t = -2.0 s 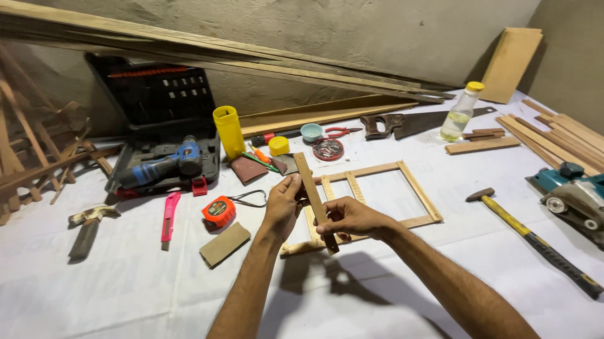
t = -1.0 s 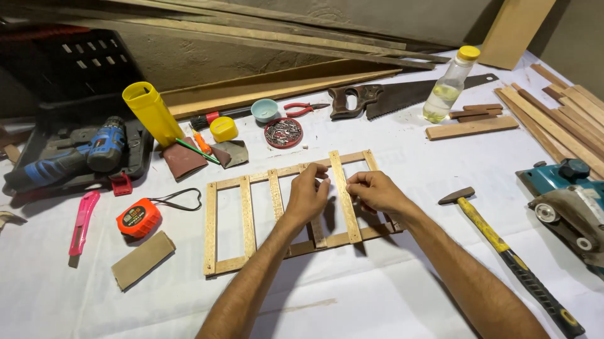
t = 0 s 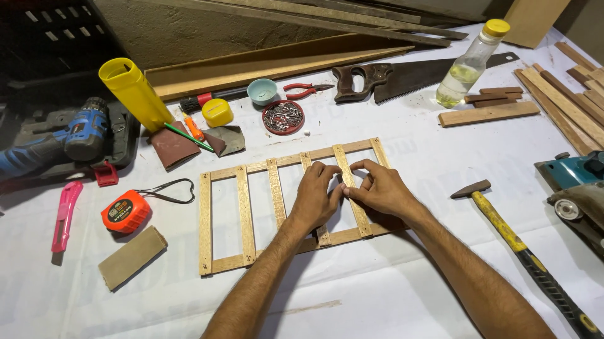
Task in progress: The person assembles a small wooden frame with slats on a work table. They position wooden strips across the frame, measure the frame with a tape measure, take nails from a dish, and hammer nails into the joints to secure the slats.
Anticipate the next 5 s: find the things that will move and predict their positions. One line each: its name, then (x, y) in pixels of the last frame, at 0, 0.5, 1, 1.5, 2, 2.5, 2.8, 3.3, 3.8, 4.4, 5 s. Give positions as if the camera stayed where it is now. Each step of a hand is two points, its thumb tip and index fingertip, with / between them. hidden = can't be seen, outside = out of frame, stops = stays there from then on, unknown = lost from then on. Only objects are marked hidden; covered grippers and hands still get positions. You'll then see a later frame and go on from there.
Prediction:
orange tape measure: (126, 212) (126, 212) (126, 212) (126, 212) (126, 212) (126, 212) (131, 217) (150, 205) (315, 183) (414, 188) (412, 185)
left hand: (343, 185)/(338, 173) (342, 185)/(339, 172) (336, 183)/(339, 171) (335, 183)/(339, 172) (251, 187)/(257, 180) (109, 225)/(101, 210) (134, 242)/(96, 217) (152, 231)/(100, 201) (318, 224)/(287, 177) (327, 200)/(316, 203) (335, 196)/(323, 195)
right hand: (346, 192)/(353, 172) (346, 192)/(353, 173) (348, 194)/(353, 176) (349, 197)/(356, 176) (311, 189)/(320, 174) (145, 252)/(152, 220) (131, 247)/(135, 211) (156, 235)/(168, 175) (296, 221)/(292, 178) (408, 202)/(396, 186) (407, 198)/(397, 184)

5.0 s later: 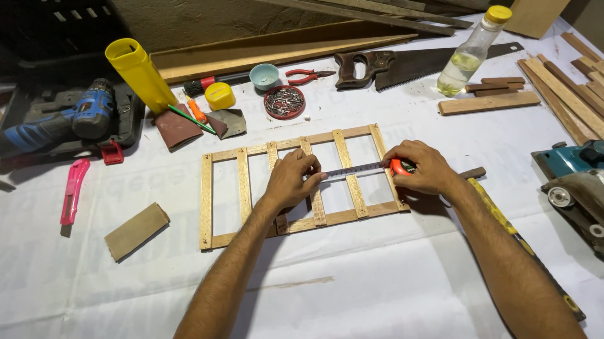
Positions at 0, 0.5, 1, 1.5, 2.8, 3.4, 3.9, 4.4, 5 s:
orange tape measure: (402, 168) (404, 168) (395, 167) (366, 150) (359, 152) (358, 152) (358, 152) (360, 153) (343, 163)
left hand: (327, 176)/(316, 175) (327, 177)/(316, 174) (314, 174)/(304, 170) (263, 165)/(263, 156) (273, 166)/(273, 158) (273, 165)/(272, 158) (272, 166)/(272, 159) (273, 166)/(273, 159) (238, 171)/(238, 159)
right hand: (396, 179)/(387, 166) (397, 181)/(389, 166) (388, 177)/(379, 163) (352, 154)/(353, 144) (346, 155)/(348, 149) (347, 155)/(348, 150) (346, 154)/(347, 150) (349, 152)/(348, 149) (329, 157)/(330, 156)

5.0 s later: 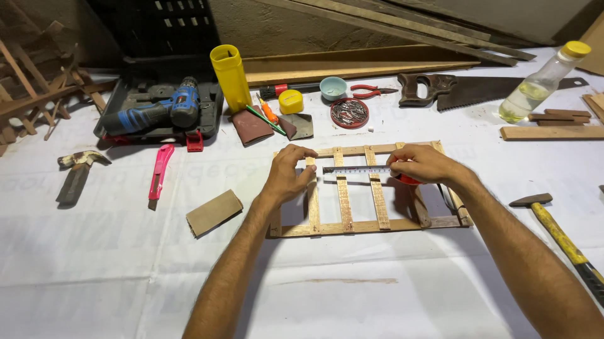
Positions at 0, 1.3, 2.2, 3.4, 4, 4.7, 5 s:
orange tape measure: (405, 174) (393, 181) (393, 181) (393, 181) (387, 178) (359, 179) (358, 179)
left hand: (314, 166)/(315, 155) (316, 178)/(316, 172) (316, 177)/(316, 173) (315, 175)/(315, 171) (275, 165)/(281, 159) (270, 173)/(277, 168) (272, 172)/(279, 171)
right hand: (395, 166)/(392, 166) (381, 178)/(380, 176) (382, 178)/(381, 178) (381, 179)/(381, 178) (372, 172)/(371, 175) (346, 176)/(349, 175) (346, 178)/(349, 177)

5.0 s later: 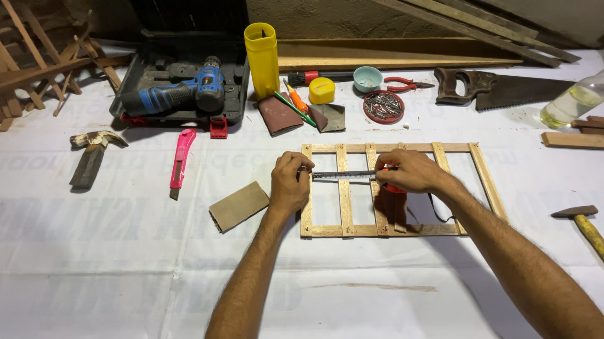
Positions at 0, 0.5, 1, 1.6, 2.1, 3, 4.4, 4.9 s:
light wooden slat: (399, 201) (399, 201) (399, 201) (399, 201) (399, 201) (400, 185) (396, 190) (398, 180)
orange tape measure: (392, 181) (391, 181) (392, 173) (259, 188) (243, 203) (250, 199) stops
left hand: (303, 169)/(310, 168) (316, 177)/(316, 171) (302, 163)/(300, 162) (170, 209)/(169, 206) (197, 208)/(196, 201) (395, 190)/(398, 184) (406, 202)/(392, 186) (401, 191)/(390, 177)
right hand: (381, 179)/(381, 177) (381, 178)/(383, 179) (375, 165)/(372, 167) (249, 218)/(243, 187) (258, 210)/(254, 181) (403, 196)/(419, 177) (410, 195)/(416, 181) (412, 185)/(420, 175)

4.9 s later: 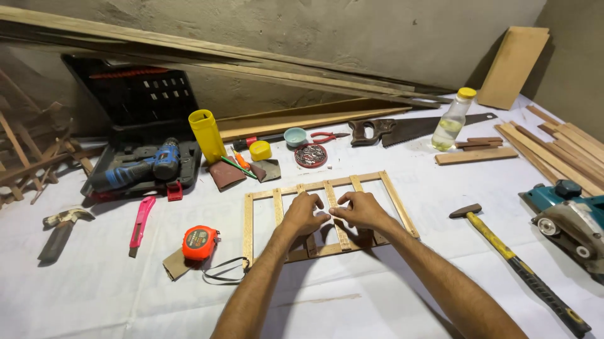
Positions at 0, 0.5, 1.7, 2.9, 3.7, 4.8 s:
small metal nails: hidden hidden hidden (332, 168) (321, 216) (448, 202)
left hand: (328, 221)/(318, 211) (304, 170)/(299, 161) (302, 170)/(302, 164) (330, 167)/(330, 167) (286, 153)/(313, 158) (446, 199)/(445, 199)
right hand: (333, 213)/(342, 206) (323, 167)/(327, 165) (318, 160)/(321, 162) (334, 168)/(335, 176) (326, 216)/(324, 221) (466, 244)/(479, 241)

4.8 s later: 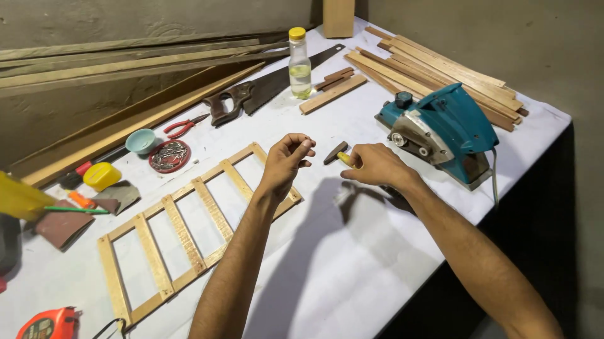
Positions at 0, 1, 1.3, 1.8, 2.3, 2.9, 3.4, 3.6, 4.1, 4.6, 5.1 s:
hammer with yellow and black handle: (387, 184) (298, 170) (291, 185) (286, 187) (288, 188) (282, 185) (281, 179) (281, 179) (308, 199) (301, 204) (302, 209)
small metal nails: (312, 144) (200, 197) hidden hidden hidden hidden hidden hidden (233, 226) stops
left hand: (309, 142)/(310, 142) (199, 198)/(202, 196) (195, 231)/(194, 227) (196, 223)/(202, 216) (196, 220)/(194, 209) (188, 219)/(188, 207) (185, 213)/(185, 205) (205, 210)/(205, 208) (230, 225)/(228, 224) (234, 230)/(230, 225) (232, 230)/(230, 225)
right hand: (345, 177)/(355, 168) (259, 174)/(266, 176) (250, 196)/(262, 182) (248, 197)/(257, 189) (250, 194)/(258, 181) (244, 191)/(252, 179) (238, 180)/(251, 170) (238, 178)/(250, 174) (262, 206)/(269, 209) (255, 217)/(256, 215) (253, 225)/(256, 222)

